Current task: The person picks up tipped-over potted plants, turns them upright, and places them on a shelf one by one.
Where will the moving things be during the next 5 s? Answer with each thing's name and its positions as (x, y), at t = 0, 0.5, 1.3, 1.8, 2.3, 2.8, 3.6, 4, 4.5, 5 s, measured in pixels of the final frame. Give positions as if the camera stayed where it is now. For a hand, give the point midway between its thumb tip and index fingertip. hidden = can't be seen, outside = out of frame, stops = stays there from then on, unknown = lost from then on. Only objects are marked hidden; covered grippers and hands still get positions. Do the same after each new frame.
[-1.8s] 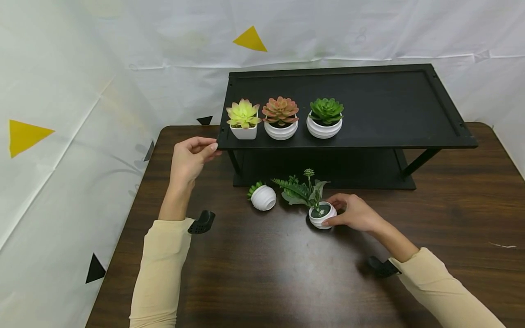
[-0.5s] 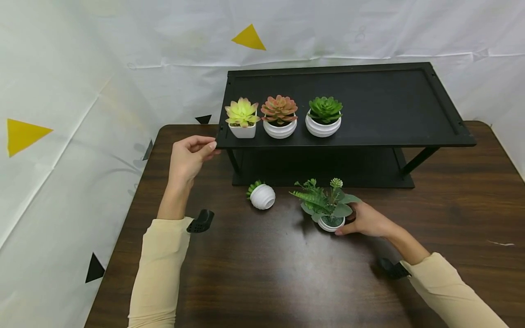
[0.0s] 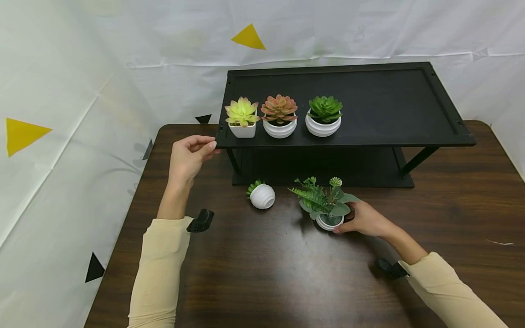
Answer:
leafy fern plant in round white pot: (329, 212) (327, 212) (335, 212) (349, 206) (366, 185) (376, 158) (373, 127) (371, 120) (370, 114) (370, 109)
right hand: (331, 212) (330, 213) (339, 215) (354, 212) (369, 194) (377, 171) (374, 141) (371, 134) (368, 130) (368, 124)

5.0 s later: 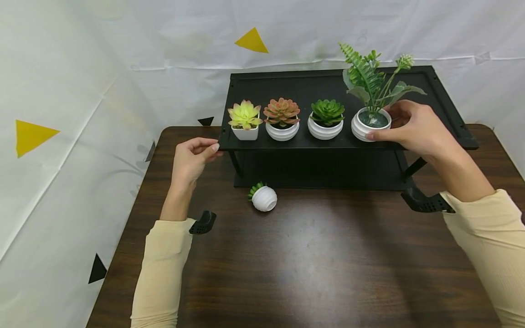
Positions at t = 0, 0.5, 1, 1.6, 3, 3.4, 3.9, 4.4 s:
right hand: (370, 127) (369, 124) (370, 124) (378, 130) (354, 176) (335, 189) (312, 199) (296, 203)

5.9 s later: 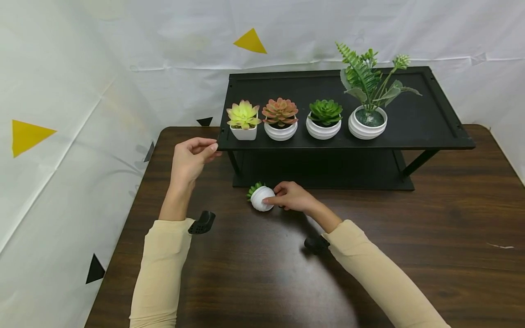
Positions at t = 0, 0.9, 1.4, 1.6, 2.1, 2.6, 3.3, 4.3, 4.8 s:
green succulent in round white pot: (261, 197) (262, 197) (264, 201) (266, 203) (270, 207) (275, 212) (275, 213) (280, 213) (287, 211)
right hand: (271, 195) (266, 193) (271, 197) (272, 199) (277, 205) (281, 208) (279, 211) (283, 212) (291, 210)

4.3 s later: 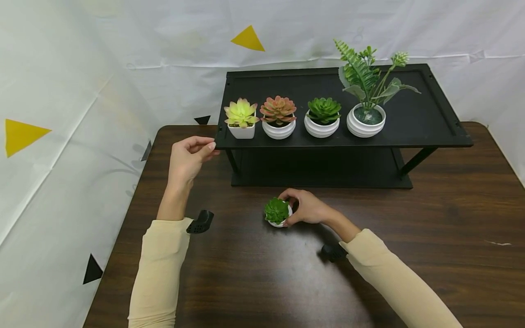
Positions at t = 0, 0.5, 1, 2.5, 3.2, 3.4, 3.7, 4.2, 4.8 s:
green succulent in round white pot: (278, 212) (286, 210) (300, 206) (371, 178) (412, 143) (416, 137) (421, 129) (422, 122) (418, 117)
right hand: (282, 211) (290, 209) (303, 205) (373, 178) (408, 149) (412, 141) (415, 134) (421, 125) (418, 119)

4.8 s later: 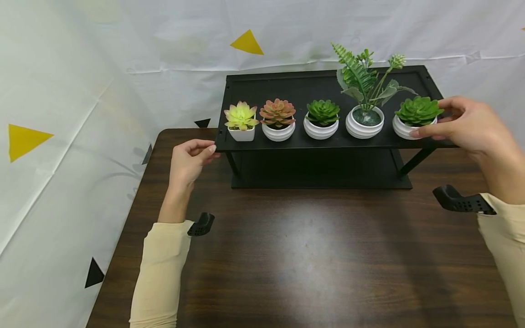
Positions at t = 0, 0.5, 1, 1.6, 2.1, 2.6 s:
right hand: (416, 120) (416, 115) (417, 117) (420, 119) (421, 130) (424, 137)

